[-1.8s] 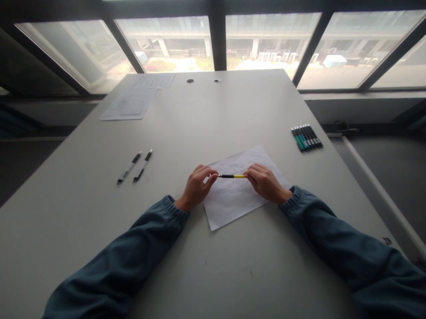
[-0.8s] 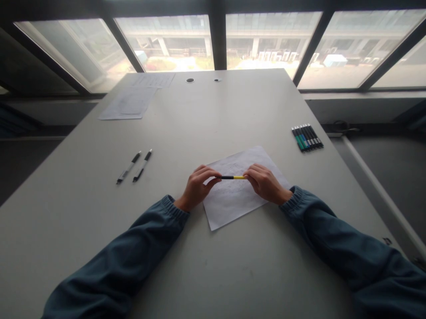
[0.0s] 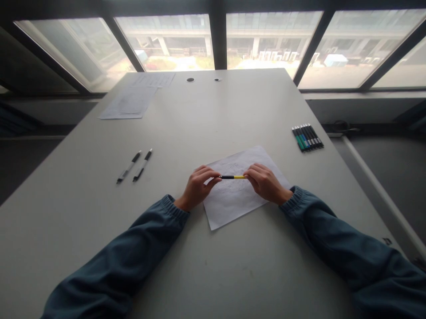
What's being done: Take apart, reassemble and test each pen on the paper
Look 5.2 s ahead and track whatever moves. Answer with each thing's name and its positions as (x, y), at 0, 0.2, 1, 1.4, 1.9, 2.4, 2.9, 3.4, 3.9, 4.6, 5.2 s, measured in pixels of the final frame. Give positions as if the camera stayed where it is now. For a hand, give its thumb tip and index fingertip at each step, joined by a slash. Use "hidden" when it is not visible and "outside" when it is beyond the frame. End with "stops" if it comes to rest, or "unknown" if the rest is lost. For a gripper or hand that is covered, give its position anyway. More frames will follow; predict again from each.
yellow and black pen: (236, 177) (236, 177) (250, 170) (266, 168) (269, 172) (266, 160) (268, 165) (264, 166) (270, 165) (245, 178) (237, 170)
left hand: (222, 180)/(221, 178) (222, 180)/(222, 177) (219, 179)/(222, 176) (211, 169)/(216, 173) (223, 184)/(228, 178) (225, 189)/(229, 181) (226, 191)/(230, 182) (226, 191)/(230, 182) (224, 191)/(229, 183) (226, 184)/(225, 180) (218, 175)/(220, 173)
right hand: (246, 177)/(244, 180) (246, 176)/(243, 180) (263, 156)/(257, 161) (279, 145)/(272, 158) (279, 150)/(276, 159) (281, 145)/(259, 153) (250, 163)/(255, 168) (248, 166)/(254, 169) (258, 159)/(258, 160) (245, 178)/(238, 177) (257, 159)/(245, 166)

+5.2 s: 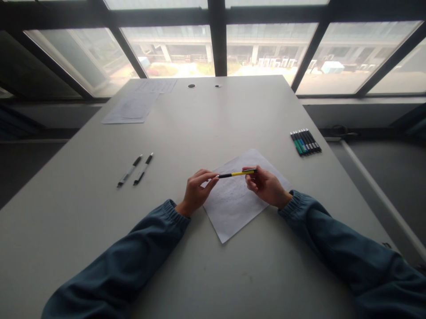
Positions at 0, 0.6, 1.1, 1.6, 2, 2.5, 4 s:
yellow and black pen: (236, 174) (234, 172) (232, 174) (233, 175) (277, 150) (291, 149) (294, 144)
left hand: (218, 179)/(220, 177) (216, 178)/(218, 174) (214, 177)/(216, 173) (214, 175)/(214, 170) (212, 172)/(214, 171) (216, 178)/(218, 178) (220, 182)/(220, 184)
right hand: (256, 164)/(244, 170) (255, 166)/(253, 168) (249, 173)/(249, 172) (253, 177)/(250, 179) (289, 160)/(287, 162) (296, 162)/(295, 164) (297, 156)/(296, 159)

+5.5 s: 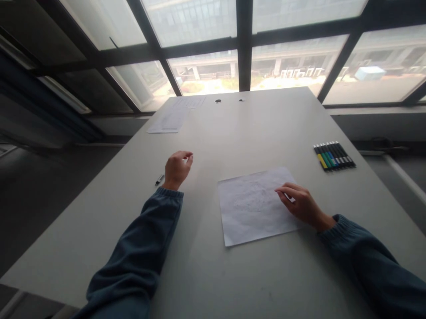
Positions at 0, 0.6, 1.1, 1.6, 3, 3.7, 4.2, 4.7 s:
white and black pen: hidden (180, 162) (212, 172) (253, 189) (264, 182) (265, 182) (268, 180) (271, 177)
left hand: (192, 156)/(194, 155) (183, 163)/(184, 160) (209, 155)/(209, 148) (239, 178)/(235, 175) (242, 187)/(243, 183) (242, 186)/(242, 183) (241, 185)/(239, 180) (241, 178)/(237, 171)
right hand: (280, 193)/(276, 196) (283, 193)/(279, 194) (282, 193)/(278, 195) (273, 204)/(270, 195) (282, 186)/(282, 184) (282, 185)/(281, 183) (283, 179)/(281, 179) (282, 176)/(279, 176)

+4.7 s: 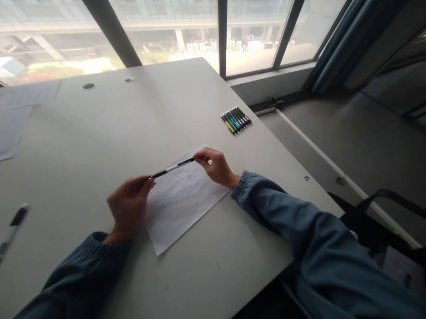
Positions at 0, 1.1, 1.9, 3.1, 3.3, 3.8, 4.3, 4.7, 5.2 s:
white and black pen: (172, 167) (172, 169) (179, 171) (179, 173) (179, 173) (179, 174) stops
left hand: (155, 181)/(149, 176) (155, 182)/(149, 177) (158, 184)/(157, 181) (156, 185)/(158, 185) (156, 185)/(158, 186) (155, 185)/(159, 190) (154, 185)/(159, 193) stops
right hand: (195, 159)/(193, 160) (197, 162)/(194, 163) (202, 162)/(201, 161) (201, 164)/(201, 165) (201, 163)/(201, 165) (201, 163)/(201, 167) (200, 163)/(202, 169) stops

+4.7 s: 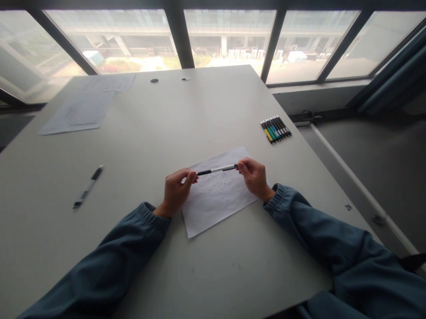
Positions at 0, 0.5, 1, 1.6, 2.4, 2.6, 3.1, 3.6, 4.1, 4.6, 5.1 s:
left hand: (196, 173)/(197, 182) (195, 172)/(196, 183) (195, 173)/(196, 185) (194, 173)/(195, 188) (193, 174)/(193, 190) (193, 173)/(193, 190) (194, 174)/(194, 190) (197, 173)/(199, 173) (198, 174)/(198, 171) (198, 175)/(197, 175) (198, 176)/(200, 176)
right hand: (239, 163)/(238, 170) (238, 164)/(237, 171) (239, 164)/(238, 172) (239, 164)/(239, 174) (240, 164)/(241, 177) (240, 164)/(241, 177) (239, 163)/(240, 176) (231, 169)/(231, 169) stops

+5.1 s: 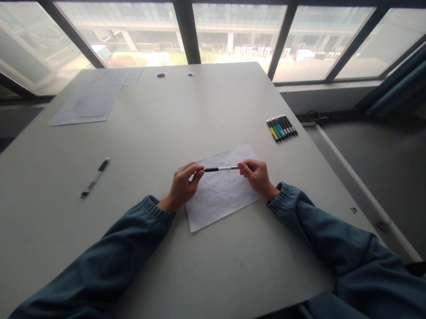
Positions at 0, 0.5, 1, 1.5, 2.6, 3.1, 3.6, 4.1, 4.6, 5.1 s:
left hand: (203, 171)/(205, 172) (202, 170)/(200, 181) (208, 173)/(204, 162) (206, 172)/(205, 169) (202, 172)/(201, 187) (200, 172)/(205, 161) (204, 172)/(207, 168) (205, 173)/(210, 168) stops
right hand: (238, 164)/(241, 174) (236, 167)/(236, 169) (238, 163)/(238, 167) (238, 163)/(238, 167) (237, 165)/(238, 170) (239, 163)/(239, 168) (239, 163)/(239, 168) (238, 164)/(239, 169) (236, 167)/(237, 170) (239, 165)/(239, 164)

